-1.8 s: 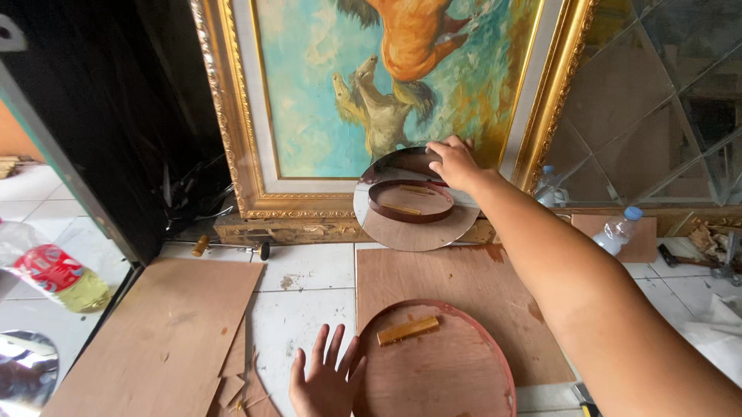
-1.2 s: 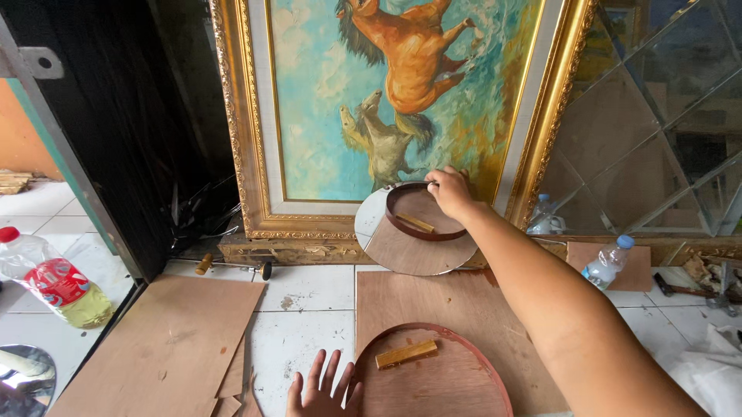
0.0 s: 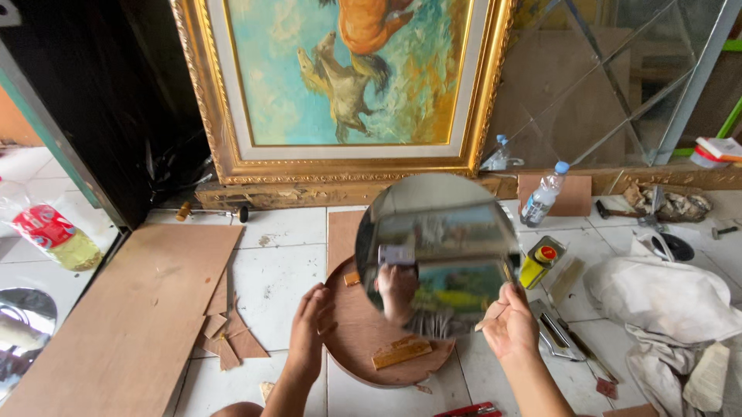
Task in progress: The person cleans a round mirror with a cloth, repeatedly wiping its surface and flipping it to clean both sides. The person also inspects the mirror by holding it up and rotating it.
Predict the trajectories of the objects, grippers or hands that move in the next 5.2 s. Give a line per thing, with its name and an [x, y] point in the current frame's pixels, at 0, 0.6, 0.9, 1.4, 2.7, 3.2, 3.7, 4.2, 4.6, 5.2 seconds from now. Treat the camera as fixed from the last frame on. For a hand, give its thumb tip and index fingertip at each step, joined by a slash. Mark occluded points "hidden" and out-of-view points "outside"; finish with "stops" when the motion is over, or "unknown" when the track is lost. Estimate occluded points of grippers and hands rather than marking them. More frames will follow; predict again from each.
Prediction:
round mirror glass: [438, 256] [427, 235] [380, 260] [349, 262] [396, 322] [381, 318] [384, 315] stops
left hand: [320, 293]/[325, 284] [337, 274]/[343, 262] [306, 286]/[311, 314] [293, 277]/[293, 290] [308, 294]/[341, 306] [309, 309]/[315, 330] [312, 313]/[322, 332] [337, 317]/[322, 316] [339, 332]/[318, 317] [337, 323]/[309, 309]
right hand: [507, 286]/[511, 288] [496, 269]/[496, 278] [452, 271]/[451, 265] [477, 278]/[484, 281] [469, 301]/[466, 300] [449, 304]/[450, 295] [455, 296]/[459, 288] [458, 299]/[462, 288] [454, 307]/[459, 293] [449, 324]/[462, 308]

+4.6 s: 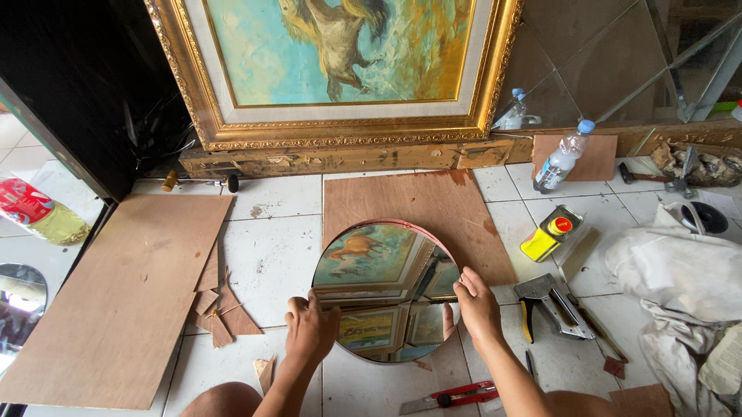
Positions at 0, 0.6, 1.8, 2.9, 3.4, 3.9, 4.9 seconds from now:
left hand: [334, 309]/[313, 292] [332, 300]/[303, 285] [305, 288]/[312, 277] [320, 292]/[311, 284] [325, 297]/[313, 282] [329, 300]/[310, 284] [314, 291]/[306, 280]
right hand: [457, 284]/[464, 268] [451, 301]/[466, 284] [454, 286]/[458, 283] [456, 287]/[458, 279] [457, 291]/[463, 276] [455, 290]/[463, 283] [452, 282]/[453, 279]

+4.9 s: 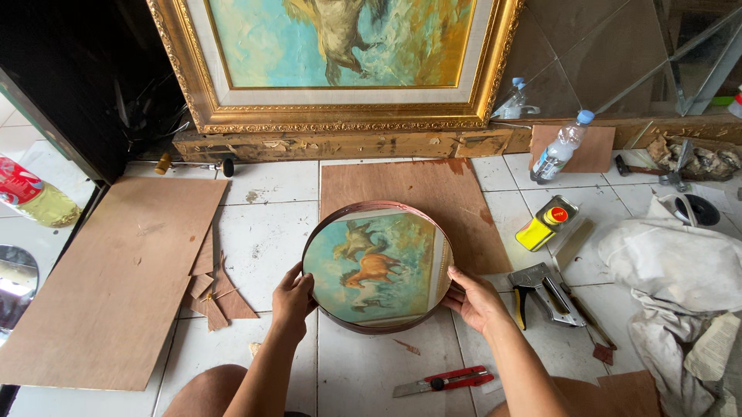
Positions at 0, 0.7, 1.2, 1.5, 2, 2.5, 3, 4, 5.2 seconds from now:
round mirror glass: [377, 268] [379, 260] [380, 258] [379, 257] [375, 260] [373, 259] [376, 258] [371, 252] [368, 254]
round red-rimmed frame with plywood back: [377, 266] [379, 257] [380, 256] [379, 255] [375, 259] [373, 258] [376, 257] [371, 250] [368, 252]
left hand: [310, 275]/[302, 264] [307, 268]/[302, 261] [350, 283]/[301, 264] [349, 281]/[300, 263] [316, 272]/[296, 266] [316, 270]/[297, 264] [345, 282]/[298, 260] [371, 293]/[339, 289] [343, 293]/[339, 300]
right hand: [446, 268]/[448, 265] [451, 256]/[436, 261] [446, 259]/[446, 269] [426, 277]/[433, 265] [449, 251]/[441, 265] [443, 250]/[435, 263] [423, 275]/[433, 268] [412, 284]/[423, 268] [402, 286]/[415, 278]

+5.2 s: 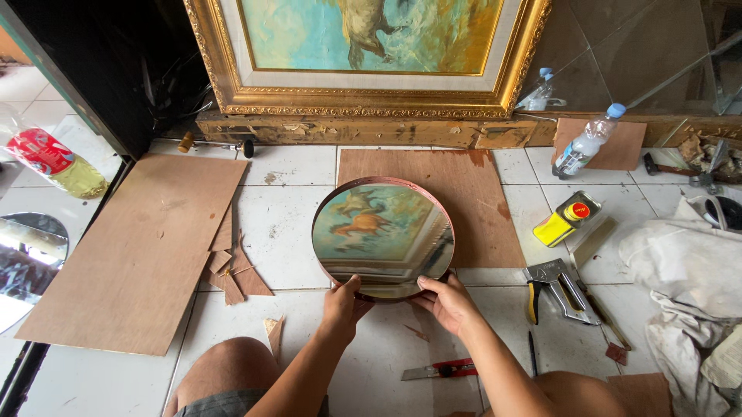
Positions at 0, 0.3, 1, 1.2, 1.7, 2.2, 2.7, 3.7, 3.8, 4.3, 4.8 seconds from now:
round mirror glass: [383, 241] [384, 238] [409, 208] hidden hidden hidden [420, 205] [405, 239] [409, 245] hidden hidden
round red-rimmed frame with plywood back: [383, 239] [384, 236] [409, 207] [421, 178] [417, 222] [412, 233] [416, 205] [405, 231] [415, 237] [410, 261] [412, 256]
left hand: [357, 278]/[352, 284] [358, 274]/[354, 283] [387, 258]/[336, 229] [456, 257]/[429, 200] [358, 249]/[356, 238] [363, 238]/[361, 233] [390, 236]/[375, 224] [296, 216]/[321, 198] [314, 196]/[331, 187] [303, 187]/[356, 189] [308, 195]/[361, 204]
right hand: [416, 274]/[429, 267] [417, 274]/[429, 269] [445, 251]/[460, 253] [435, 267]/[455, 249] [474, 231]/[479, 218] [466, 243]/[467, 239] [400, 269]/[389, 241] [450, 275]/[440, 281] [445, 290]/[443, 287] [475, 249]/[475, 226] [475, 242]/[470, 247]

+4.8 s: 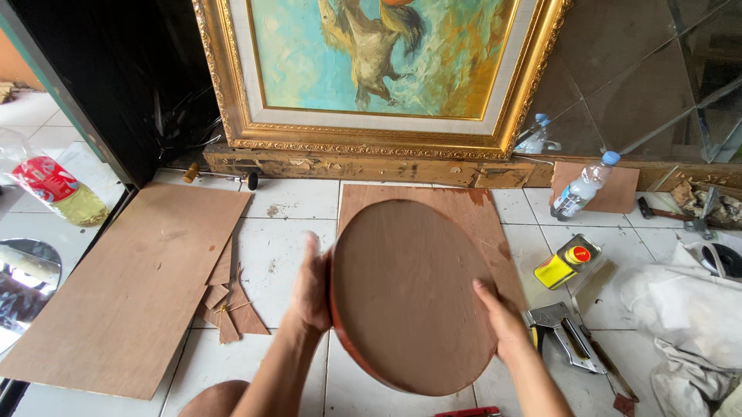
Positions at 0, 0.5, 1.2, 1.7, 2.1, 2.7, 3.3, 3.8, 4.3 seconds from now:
round mirror glass: hidden hidden [419, 301] [406, 303] [397, 288] [405, 282] [405, 325] [411, 305] [407, 282]
round red-rimmed frame with plywood back: [413, 297] [410, 301] [419, 305] [406, 303] [397, 288] [406, 282] [405, 325] [411, 305] [408, 282]
left hand: [310, 232]/[362, 242] [309, 238]/[367, 245] [324, 241]/[343, 236] [329, 258]/[337, 258] [327, 255]/[328, 258] [339, 248]/[334, 250] [356, 251]/[348, 259] [351, 265]/[342, 276] [353, 257]/[347, 256]
right hand: [476, 283]/[470, 287] [473, 285]/[472, 288] [501, 269]/[475, 266] [485, 271]/[475, 269] [471, 279]/[473, 273] [493, 265]/[487, 264] [473, 270]/[470, 266] [469, 238]/[471, 242] [478, 259]/[481, 255]

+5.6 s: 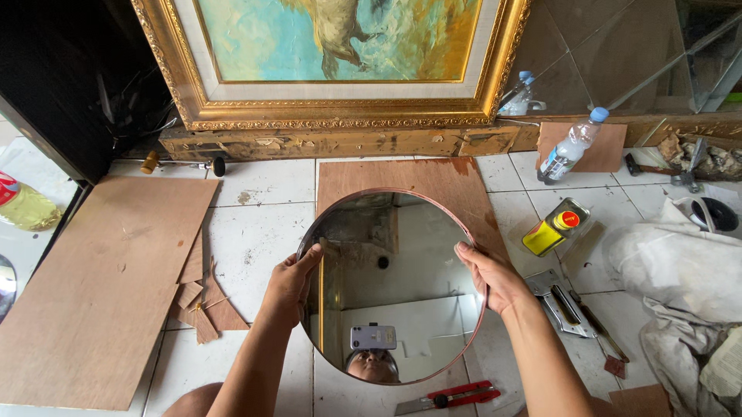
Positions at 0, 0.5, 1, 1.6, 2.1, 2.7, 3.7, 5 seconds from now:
round mirror glass: [392, 286] [388, 268] [390, 260] [390, 285] [387, 265] [381, 271] [374, 280] [383, 278]
round red-rimmed frame with plywood back: [392, 286] [388, 270] [390, 260] [390, 284] [387, 265] [382, 270] [374, 279] [384, 276]
left hand: [322, 246]/[318, 253] [323, 247]/[316, 249] [291, 239]/[309, 256] [319, 252]/[320, 265] [311, 249]/[314, 257] [320, 272]/[307, 277] [423, 264]/[426, 227] [333, 295]/[304, 283]
right hand: [459, 244]/[460, 241] [460, 229]/[460, 232] [458, 235]/[463, 227] [458, 242]/[458, 242] [472, 236]/[471, 233] [459, 255]/[454, 239] [451, 252]/[445, 236] [456, 250]/[449, 262]

